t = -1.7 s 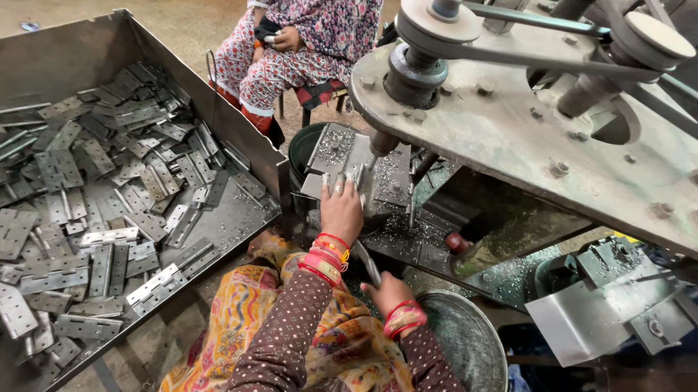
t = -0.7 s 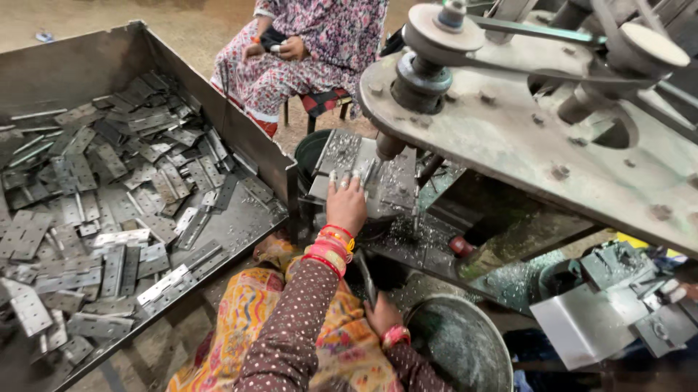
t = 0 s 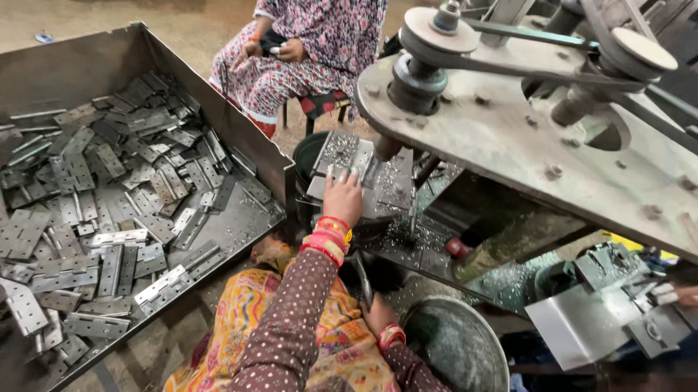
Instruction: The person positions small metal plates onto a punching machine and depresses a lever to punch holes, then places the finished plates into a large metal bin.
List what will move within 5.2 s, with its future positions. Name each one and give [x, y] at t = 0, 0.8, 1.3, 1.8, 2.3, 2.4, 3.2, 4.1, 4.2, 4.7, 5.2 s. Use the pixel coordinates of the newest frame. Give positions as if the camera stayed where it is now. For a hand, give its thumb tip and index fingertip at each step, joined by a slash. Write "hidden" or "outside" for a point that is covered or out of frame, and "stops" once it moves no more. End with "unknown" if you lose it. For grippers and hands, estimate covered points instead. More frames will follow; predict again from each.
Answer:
metal machine lever: [364, 281] [373, 277] [378, 272] [375, 264] [370, 265] [372, 266] [369, 274] [364, 286] [367, 286] [366, 282] [362, 292]
grey steel hinge plate: [118, 270] [118, 270] [111, 275] [120, 276] [285, 201] [324, 202] [358, 190] [364, 178] [364, 175] [363, 163] [363, 168]
left hand: [357, 193]/[357, 185] [346, 217]/[347, 204] [157, 255]/[148, 250] [122, 248]/[122, 251] [255, 206]/[256, 187] [301, 205]/[300, 187] [357, 211]/[355, 203] [355, 201]/[356, 193] [356, 200]/[357, 192] [356, 189]/[357, 185] [355, 197]/[355, 192]
right hand: [360, 300]/[371, 296] [367, 295]/[380, 299] [389, 276]/[399, 273] [387, 276]/[395, 271] [376, 275]/[384, 271] [376, 275]/[385, 270] [367, 292]/[382, 285] [359, 308]/[371, 303] [362, 306]/[376, 301] [363, 300]/[375, 300] [358, 308]/[372, 302]

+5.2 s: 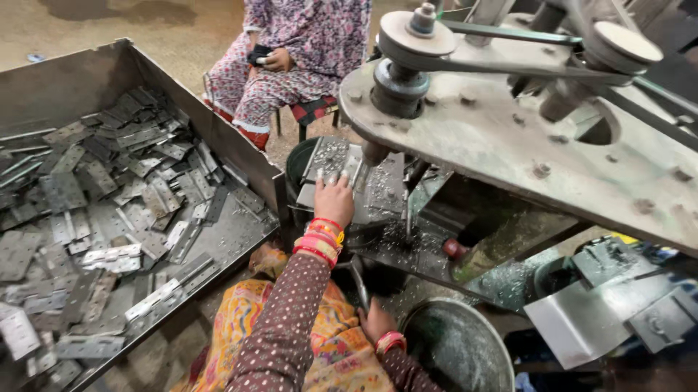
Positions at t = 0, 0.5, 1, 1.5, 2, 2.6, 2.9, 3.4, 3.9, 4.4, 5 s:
metal machine lever: [361, 287] [365, 281] [370, 268] [369, 268] [371, 269] [369, 273] [363, 285] [367, 283] [366, 279] [381, 275] [389, 270]
grey steel hinge plate: [353, 163] [359, 152] [354, 191] [354, 181] [359, 189] [356, 179] [355, 169] [358, 160] stops
left hand: [347, 193]/[348, 188] [355, 180]/[356, 176] [352, 218]/[352, 206] [363, 200]/[363, 192] [355, 212]/[352, 200] [351, 197]/[352, 187] [351, 190]/[351, 180] [355, 187]/[355, 183] [353, 187]/[355, 177] [300, 232]/[299, 218] [89, 299]/[85, 294]
right hand: [358, 304]/[372, 297] [362, 298]/[375, 295] [365, 288]/[384, 287] [364, 288]/[380, 287] [365, 289]/[384, 288] [367, 294]/[381, 292] [359, 296]/[371, 292] [363, 302]/[376, 298] [362, 300]/[376, 297] [373, 293]/[388, 293] [387, 294]/[402, 300]

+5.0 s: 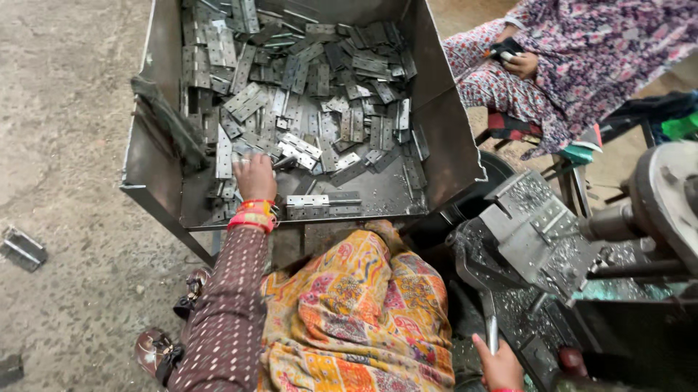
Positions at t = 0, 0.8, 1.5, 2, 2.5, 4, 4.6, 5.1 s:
metal machine lever: [490, 318] [479, 305] [457, 311] [460, 310] [460, 311] [454, 309] [455, 314] [479, 302]
dark brownish steel hinge plate: [262, 163] [506, 227] [530, 220] [527, 219] [531, 214] [538, 203] [538, 205] [517, 257]
left hand: [267, 167]/[267, 161] [519, 254]/[514, 223] [524, 236]/[523, 228] [519, 236]/[520, 231] [517, 233]/[519, 228] [524, 223]/[525, 219] [522, 227]/[524, 224] [514, 264]/[521, 256]
right hand: [474, 337]/[483, 352] [463, 318]/[479, 329] [444, 322]/[457, 327] [446, 326]/[456, 335] [446, 328]/[455, 337] [440, 322]/[449, 330] [441, 326]/[449, 333] [464, 315]/[477, 327]

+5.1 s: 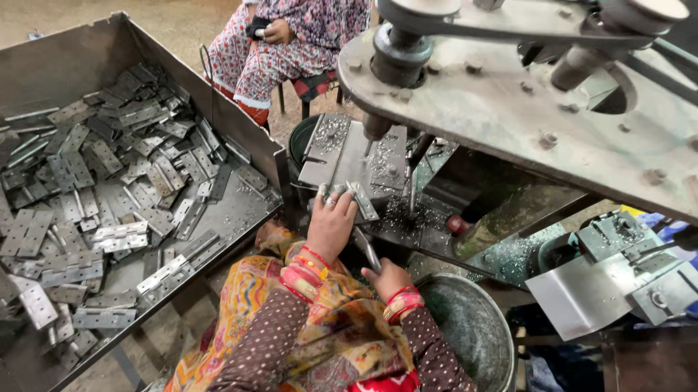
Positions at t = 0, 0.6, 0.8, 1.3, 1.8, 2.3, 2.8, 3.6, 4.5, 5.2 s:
metal machine lever: [369, 252] [369, 252] [368, 253] [365, 269] [370, 261] [370, 260] [369, 263] [385, 255] [382, 263] [386, 264]
dark brownish steel hinge plate: [358, 201] [351, 174] [356, 177] [358, 167] [358, 161] [355, 147] [354, 146] [363, 149] stops
shiny steel hinge plate: [121, 236] [121, 236] [121, 236] [121, 236] [121, 236] [121, 236] [121, 236] [121, 236] [102, 258] [96, 269]
left hand: [351, 211]/[352, 200] [357, 190]/[342, 177] [352, 198]/[348, 188] [350, 186]/[347, 174] [354, 179]/[353, 174] [351, 176]/[351, 168] [350, 178]/[351, 172] [208, 235]/[200, 221] [126, 265]/[129, 260] [122, 272]/[113, 267]
right hand: [364, 271]/[382, 271] [364, 273]/[381, 274] [362, 272]/[382, 273] [362, 285]/[373, 285] [366, 283]/[380, 284] [367, 281]/[381, 282] [366, 286]/[382, 287] [382, 279]/[399, 283] [377, 285]/[395, 292] [383, 285]/[398, 293]

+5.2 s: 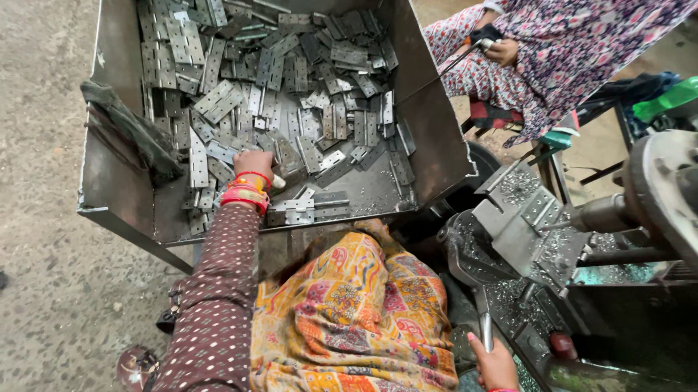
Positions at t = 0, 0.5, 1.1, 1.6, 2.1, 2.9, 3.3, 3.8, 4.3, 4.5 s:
metal machine lever: [484, 318] [486, 312] [481, 321] [471, 308] [477, 307] [450, 309] [463, 306] [467, 303] [468, 301] [454, 309]
shiny steel hinge plate: [262, 158] [264, 151] [272, 165] [474, 180] [526, 251] [535, 224] [536, 216] [538, 204] [545, 204] [549, 204]
left hand: [272, 171]/[268, 163] [275, 166]/[273, 162] [290, 171]/[292, 172] [450, 204]/[456, 193] [516, 269]/[514, 247] [515, 237]/[515, 228] [520, 231]/[518, 224] [515, 222]/[514, 218] [515, 223]/[518, 219] [519, 218]/[520, 216]
right hand: [470, 334]/[478, 350] [471, 329]/[478, 345] [466, 334]/[475, 346] [459, 323]/[470, 334] [463, 321]/[477, 333] [439, 323]/[449, 328] [451, 322]/[461, 332] [454, 322]/[462, 332] [453, 321]/[463, 332] [443, 320]/[452, 329]

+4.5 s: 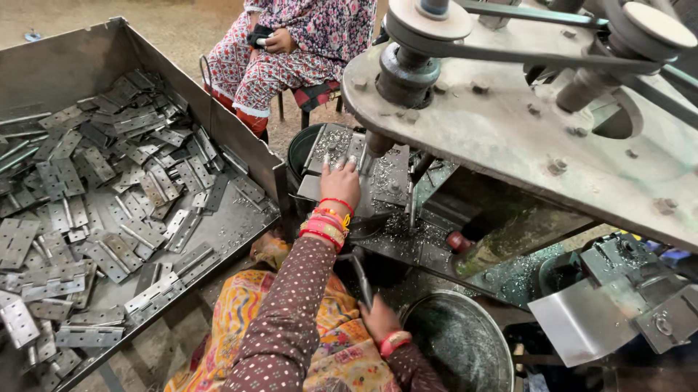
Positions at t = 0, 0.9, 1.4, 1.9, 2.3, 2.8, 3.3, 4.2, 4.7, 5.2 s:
shiny steel hinge plate: [361, 156] [364, 201] [348, 194] [349, 196] [351, 184] [352, 181] [354, 170] [359, 157] [357, 165] [357, 165]
left hand: [351, 180]/[353, 177] [355, 215]/[352, 201] [350, 217]/[339, 199] [356, 216]/[346, 208] [355, 198]/[350, 187] [347, 201]/[347, 193] [350, 195]/[350, 187] [352, 190]/[353, 186] [326, 224]/[328, 215] [137, 308]/[129, 286]
right hand: [359, 299]/[372, 300] [360, 293]/[378, 294] [359, 295]/[378, 295] [358, 295]/[377, 296] [361, 294]/[379, 294] [359, 304]/[372, 300] [356, 304]/[367, 300] [364, 299]/[379, 300] [361, 306]/[381, 310] [370, 297]/[386, 305]

